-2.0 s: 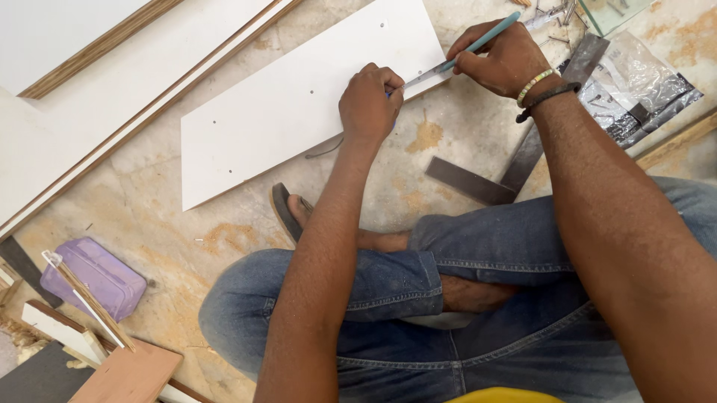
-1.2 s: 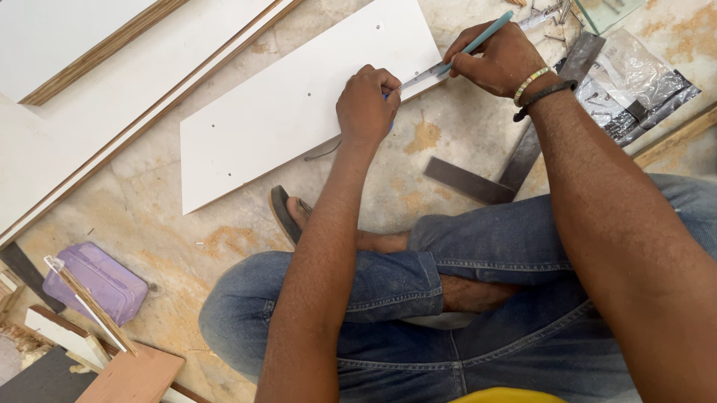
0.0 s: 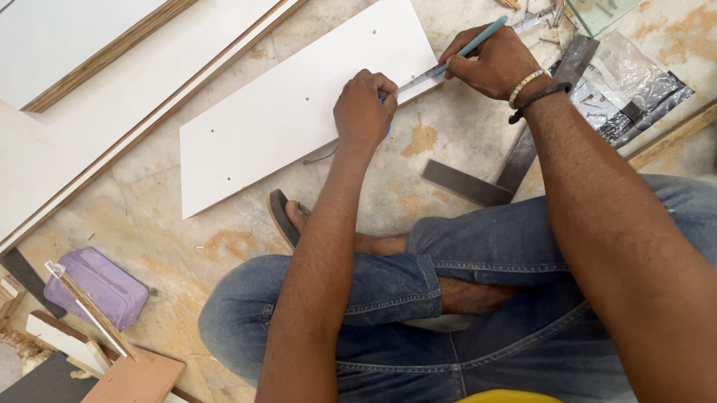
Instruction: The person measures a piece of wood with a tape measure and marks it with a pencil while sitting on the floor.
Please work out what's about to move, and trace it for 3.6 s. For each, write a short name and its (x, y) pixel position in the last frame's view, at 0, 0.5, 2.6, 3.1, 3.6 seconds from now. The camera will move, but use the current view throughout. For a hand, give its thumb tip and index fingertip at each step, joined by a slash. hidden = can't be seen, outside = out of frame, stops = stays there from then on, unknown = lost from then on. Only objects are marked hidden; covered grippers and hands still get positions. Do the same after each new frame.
left hand: (393, 97)/(393, 94) (392, 96)/(392, 94) (495, 13)/(475, 1) unknown
right hand: (451, 62)/(449, 61) (449, 63)/(446, 61) (483, 32)/(478, 15) unknown

